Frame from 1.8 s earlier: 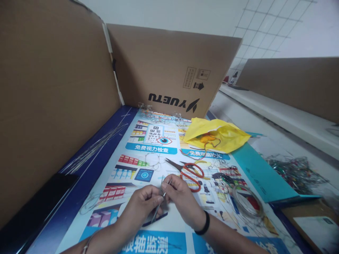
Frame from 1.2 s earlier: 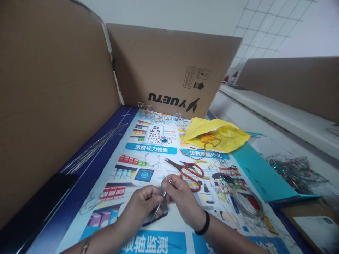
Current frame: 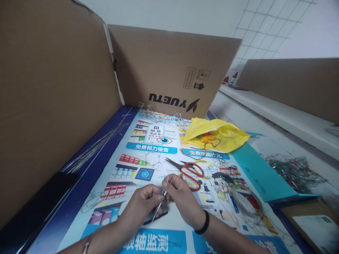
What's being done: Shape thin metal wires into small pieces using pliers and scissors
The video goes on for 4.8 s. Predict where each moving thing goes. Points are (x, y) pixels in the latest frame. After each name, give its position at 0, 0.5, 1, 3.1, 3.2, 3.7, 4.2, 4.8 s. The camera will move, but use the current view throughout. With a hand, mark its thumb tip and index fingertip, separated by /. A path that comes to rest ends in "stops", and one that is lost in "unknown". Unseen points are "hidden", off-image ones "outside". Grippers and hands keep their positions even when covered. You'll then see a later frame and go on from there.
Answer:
bundle of short metal wires: (161, 200) (160, 200) (165, 194) hidden hidden hidden (171, 183) (172, 183)
right hand: (162, 181)/(166, 187) (163, 181)/(166, 186) (163, 184)/(164, 188) (236, 166)/(232, 167) (238, 164)/(235, 166) (259, 146)/(254, 147) (231, 170)/(233, 167) (239, 166)/(235, 167)

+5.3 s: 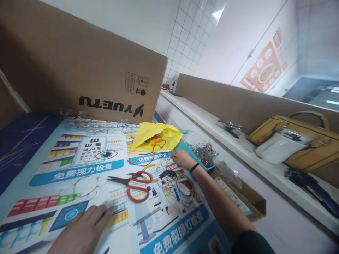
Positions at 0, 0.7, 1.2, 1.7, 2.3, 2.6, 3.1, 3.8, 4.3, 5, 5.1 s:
bundle of short metal wires: (115, 205) (115, 206) (114, 206) (114, 206) (109, 219) (101, 218) (95, 224) (107, 220) (104, 220) (102, 219) (101, 219)
left hand: (92, 229)/(116, 210) (92, 229)/(114, 211) (91, 230)/(113, 213) (95, 227)/(116, 209) (95, 230)/(107, 225) (95, 212)/(94, 221) (94, 207)/(89, 218) (102, 219)/(99, 225) (99, 219)/(92, 227) (98, 215)/(101, 221) (94, 211)/(95, 219)

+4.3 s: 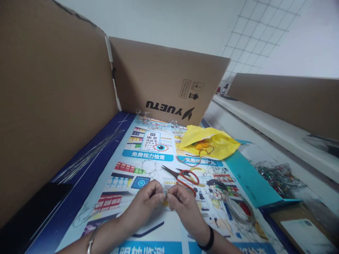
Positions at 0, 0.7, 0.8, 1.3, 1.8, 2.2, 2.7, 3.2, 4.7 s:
red-handled scissors: (181, 177) (181, 177) (181, 177) (181, 177) (181, 177) (181, 177) (181, 177) (180, 176) (190, 159)
bundle of short metal wires: (165, 197) (164, 196) (163, 196) (161, 197) (159, 200) stops
single thin metal wire: hidden hidden hidden (132, 153) (129, 154) (113, 142) (138, 163) (129, 155) (151, 177)
left hand: (163, 194)/(159, 198) (162, 191)/(163, 197) (160, 186)/(160, 193) (129, 152)/(130, 154) (130, 154)/(129, 156) (112, 144)/(112, 146) (135, 163)/(136, 168) (130, 157)/(129, 160) (151, 179)/(148, 184)
right hand: (168, 195)/(169, 199) (166, 197)/(168, 202) (169, 192)/(169, 197) (172, 194)/(169, 192) (169, 200)/(167, 201) (168, 201)/(164, 203) (166, 203)/(162, 203) (178, 182)/(176, 180) (197, 173)/(192, 174)

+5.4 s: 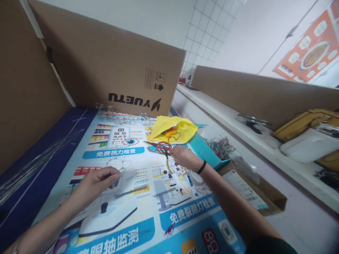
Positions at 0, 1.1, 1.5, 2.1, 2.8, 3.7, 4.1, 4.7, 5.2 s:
yellow-handled pliers: (167, 157) (143, 174) (127, 185) (142, 169) (144, 164) (135, 175) stops
single thin metal wire: (121, 175) (125, 180) (125, 189) (128, 170) (136, 164) (127, 160) (126, 160) (128, 160) (126, 163)
left hand: (121, 177)/(121, 180) (123, 178)/(123, 187) (120, 181)/(121, 193) (126, 167)/(127, 173) (135, 160)/(137, 160) (122, 155)/(124, 156) (122, 155)/(124, 156) (128, 157)/(128, 158) (128, 157)/(126, 158)
right hand: (174, 155)/(170, 155) (121, 188)/(117, 178) (112, 209)/(112, 196) (130, 173)/(133, 177) (135, 167)/(137, 171) (135, 174)/(129, 191) (135, 174)/(128, 191) (136, 172)/(132, 189) (132, 176)/(137, 188)

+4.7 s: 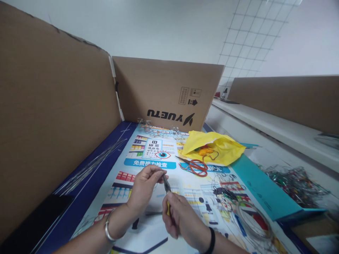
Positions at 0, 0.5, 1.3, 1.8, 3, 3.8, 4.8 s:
right hand: (169, 190)/(164, 210) (165, 194)/(169, 211) (171, 195)/(174, 198) (168, 192)/(172, 207) (165, 196)/(165, 214) stops

